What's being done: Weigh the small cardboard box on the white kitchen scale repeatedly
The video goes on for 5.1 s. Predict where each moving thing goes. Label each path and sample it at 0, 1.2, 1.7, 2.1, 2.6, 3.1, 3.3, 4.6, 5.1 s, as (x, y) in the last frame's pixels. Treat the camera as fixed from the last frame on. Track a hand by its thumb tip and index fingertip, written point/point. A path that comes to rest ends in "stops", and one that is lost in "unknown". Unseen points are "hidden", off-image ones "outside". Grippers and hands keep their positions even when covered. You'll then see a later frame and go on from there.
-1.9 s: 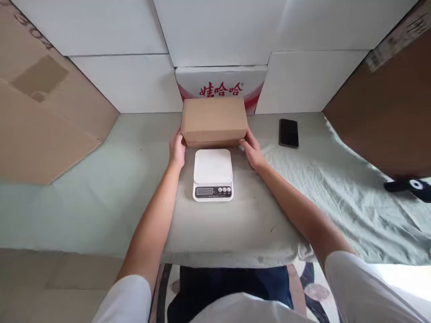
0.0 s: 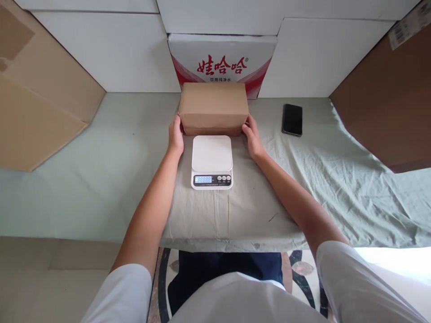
small brown cardboard box: (213, 108) (213, 97) (211, 135) (212, 135) (212, 135) (212, 136) (212, 136) (212, 136) (216, 132)
left hand: (176, 113)/(187, 115) (164, 112)/(173, 110) (165, 152)/(168, 139) (167, 155)/(168, 141) (160, 155)/(164, 141) (158, 153)/(165, 141) (148, 153)/(162, 133) (154, 163)/(176, 140) (158, 161)/(179, 140)
right hand: (243, 128)/(242, 109) (239, 129)/(254, 96) (237, 166)/(264, 138) (232, 172)/(257, 142) (243, 174)/(267, 136) (247, 175)/(264, 138) (252, 173)/(265, 137) (262, 167)/(256, 136) (262, 168)/(260, 132)

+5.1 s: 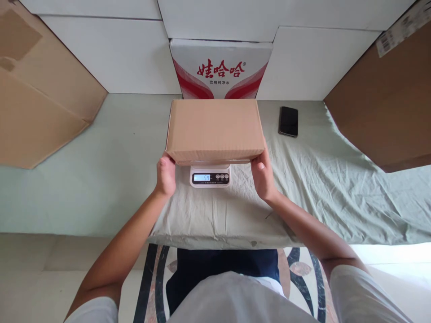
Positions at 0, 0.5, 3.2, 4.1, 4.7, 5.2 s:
small brown cardboard box: (215, 131) (210, 89) (211, 134) stops
right hand: (258, 165)/(256, 132) (245, 106)/(242, 80) (237, 168)/(249, 140) (238, 167)/(247, 140) (261, 156)/(261, 143) (265, 150)/(263, 147)

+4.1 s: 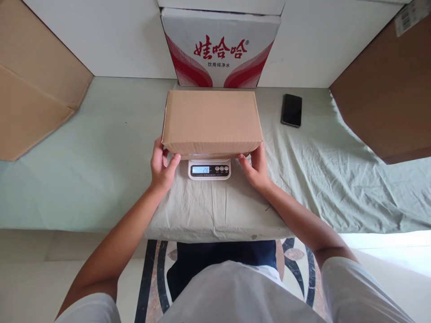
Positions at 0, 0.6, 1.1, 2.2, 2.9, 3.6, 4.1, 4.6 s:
small brown cardboard box: (212, 123) (212, 123) (212, 123) (212, 123) (212, 123) (216, 118) (215, 62) (211, 85)
left hand: (179, 156)/(172, 138) (155, 155)/(155, 132) (154, 154)/(154, 132) (156, 153)/(157, 132) (158, 160)/(158, 134) (168, 164)/(169, 140) (164, 77)/(180, 89) (178, 90)/(182, 95)
right hand: (239, 159)/(248, 130) (264, 148)/(263, 134) (267, 141)/(265, 138) (266, 143)/(264, 138) (264, 146)/(259, 133) (266, 154)/(254, 131) (247, 92)/(251, 74) (238, 96)/(239, 89)

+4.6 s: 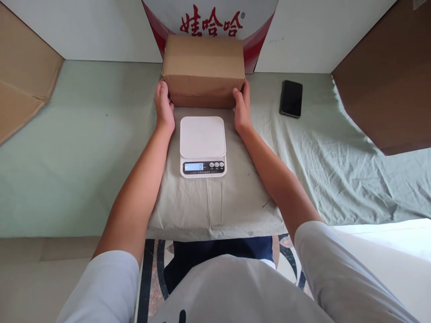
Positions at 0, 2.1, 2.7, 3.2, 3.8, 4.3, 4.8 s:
small brown cardboard box: (203, 71) (202, 75) (202, 74) (201, 76) (197, 67) (203, 101) (202, 111)
right hand: (233, 83)/(234, 75) (236, 127)/(244, 92) (239, 117)/(247, 81) (223, 96)/(232, 75) (222, 100)/(230, 75) (242, 149)/(247, 124) (237, 154)/(245, 128)

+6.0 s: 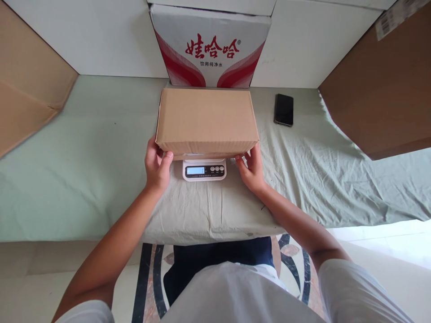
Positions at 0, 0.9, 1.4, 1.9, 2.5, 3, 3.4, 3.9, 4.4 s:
small brown cardboard box: (207, 122) (208, 122) (208, 122) (208, 122) (208, 122) (208, 122) (204, 120) (211, 68) (206, 89)
left hand: (174, 153)/(168, 140) (157, 152)/(150, 128) (146, 148)/(148, 123) (146, 148)/(150, 125) (147, 149)/(153, 125) (150, 149)/(156, 129) (153, 143)/(168, 137) (160, 84)/(172, 90) (170, 94)/(179, 98)
right hand: (237, 157)/(242, 136) (244, 161)/(253, 134) (251, 158)/(256, 133) (251, 157)/(255, 133) (252, 157)/(255, 133) (254, 156)/(251, 131) (251, 154)/(243, 130) (244, 100)/(248, 75) (230, 106)/(234, 91)

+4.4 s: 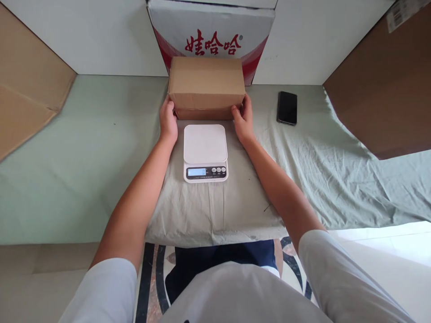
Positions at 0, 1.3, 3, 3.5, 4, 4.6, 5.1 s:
small brown cardboard box: (207, 88) (207, 89) (205, 91) (205, 91) (202, 58) (202, 113) (206, 122)
left hand: (170, 93)/(179, 97) (175, 101)/(178, 99) unknown
right hand: (232, 105)/(235, 89) (228, 110)/(230, 99) (224, 168)/(220, 136) (232, 101)/(230, 94) (227, 96)/(236, 68) (236, 152)/(236, 129) (238, 155)/(238, 131)

